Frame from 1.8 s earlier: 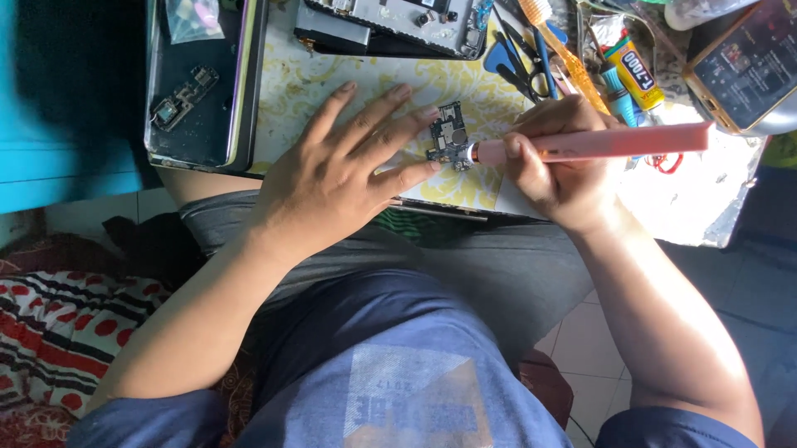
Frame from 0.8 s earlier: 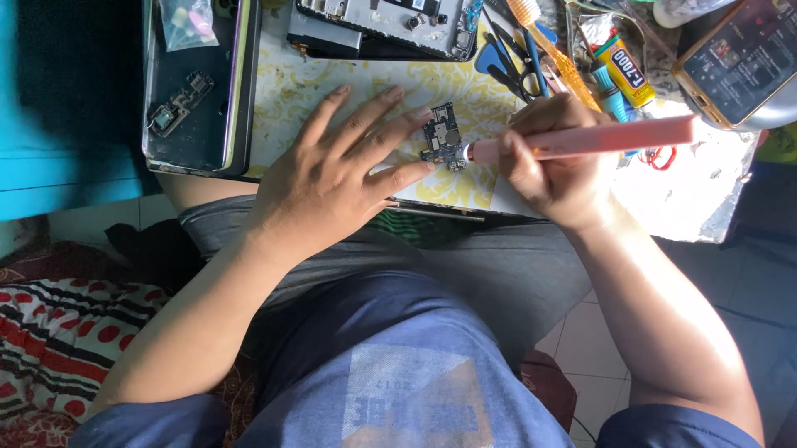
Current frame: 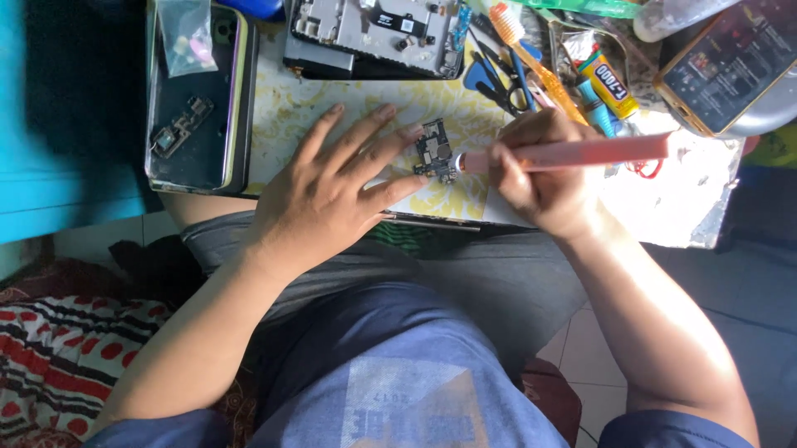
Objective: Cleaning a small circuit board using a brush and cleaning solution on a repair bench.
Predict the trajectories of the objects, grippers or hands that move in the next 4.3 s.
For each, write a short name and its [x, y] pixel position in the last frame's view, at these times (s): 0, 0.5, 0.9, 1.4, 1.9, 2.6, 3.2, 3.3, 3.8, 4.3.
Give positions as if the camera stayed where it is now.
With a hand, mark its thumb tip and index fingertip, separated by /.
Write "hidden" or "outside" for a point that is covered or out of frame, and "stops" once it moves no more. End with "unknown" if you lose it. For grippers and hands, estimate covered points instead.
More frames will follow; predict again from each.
right hand: [494, 149]/[510, 142] [494, 152]/[509, 147] [494, 152]/[510, 150] [498, 153]/[511, 148] [499, 153]/[510, 152] [497, 154]/[511, 149] [488, 160]/[501, 146] [482, 168]/[464, 159] [482, 160]/[497, 139] [484, 160]/[497, 139]

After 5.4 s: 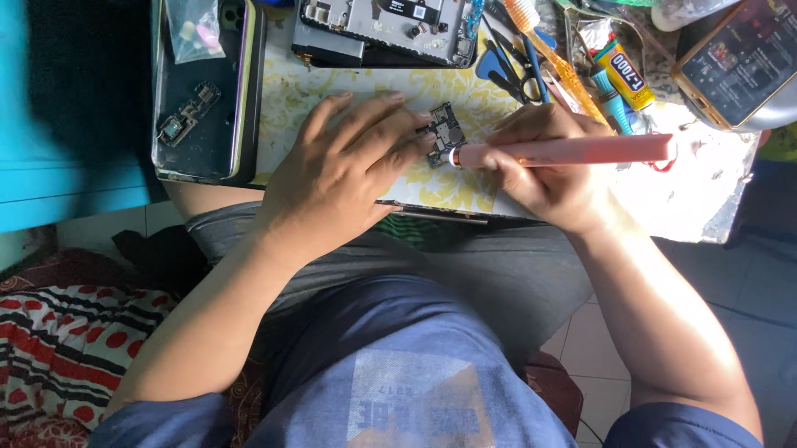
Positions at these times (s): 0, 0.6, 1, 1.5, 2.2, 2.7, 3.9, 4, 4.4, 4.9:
pink electric cleaning brush: [563, 152] [564, 148] [563, 150] [562, 154] [579, 143] [568, 153] [573, 146] stops
right hand: [488, 158]/[473, 149] [492, 152]/[505, 130] [492, 153]/[505, 129] [489, 158]/[503, 141] [510, 145]/[519, 134] [497, 153]/[495, 152] [500, 144]/[512, 140] [506, 136]/[521, 131] stops

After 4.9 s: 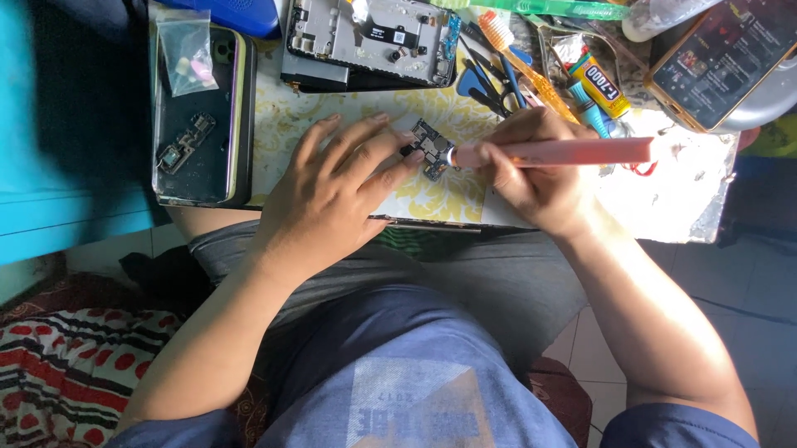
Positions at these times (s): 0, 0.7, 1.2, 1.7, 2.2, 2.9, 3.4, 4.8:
pink electric cleaning brush: [553, 153] [564, 138] [563, 141] [568, 134] [559, 139] [573, 133] [566, 139] [574, 129]
right hand: [483, 150]/[496, 143] [498, 132]/[512, 133] [497, 135]/[511, 133] [502, 128]/[514, 130] [494, 135]/[510, 132] [507, 128]/[517, 130] [500, 134]/[508, 139] [507, 123]/[503, 141]

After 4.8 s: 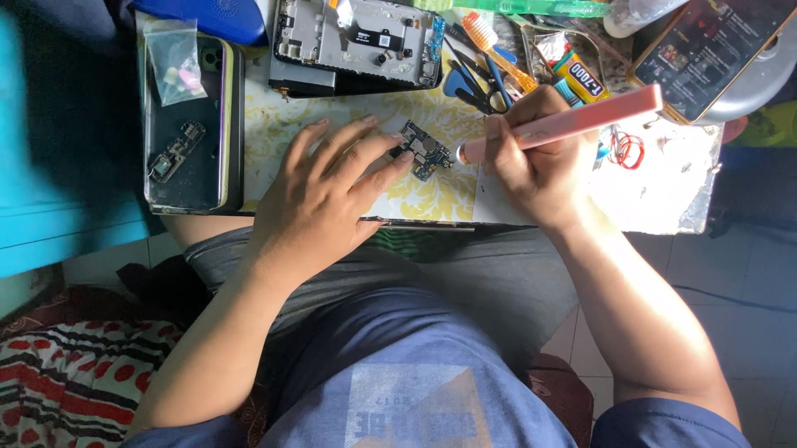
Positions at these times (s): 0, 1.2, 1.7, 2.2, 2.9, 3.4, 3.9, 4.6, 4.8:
pink electric cleaning brush: [560, 126] [562, 128] [563, 119] [557, 126] [549, 131] [538, 135] [539, 130] [525, 139] [522, 140]
right hand: [494, 122]/[492, 140] [503, 125]/[505, 144] [501, 114]/[506, 135] [494, 126]/[495, 145] [485, 134]/[494, 150] [470, 142]/[484, 139] [472, 137]/[481, 134] [458, 154]/[456, 151] [459, 157]/[463, 148]

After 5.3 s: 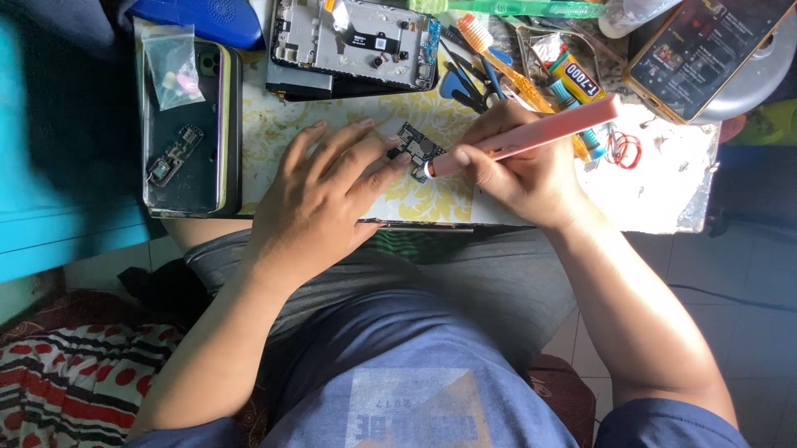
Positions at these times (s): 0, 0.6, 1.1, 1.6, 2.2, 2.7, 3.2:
pink electric cleaning brush: [523, 137] [529, 135] [542, 126] [537, 127] [548, 123] [546, 126] [551, 120]
right hand: [461, 152]/[470, 144] [464, 150]/[445, 156] [478, 130]/[486, 135] [470, 134]/[479, 141] [483, 126]/[491, 136] [478, 127]/[489, 134] [483, 119]/[494, 130]

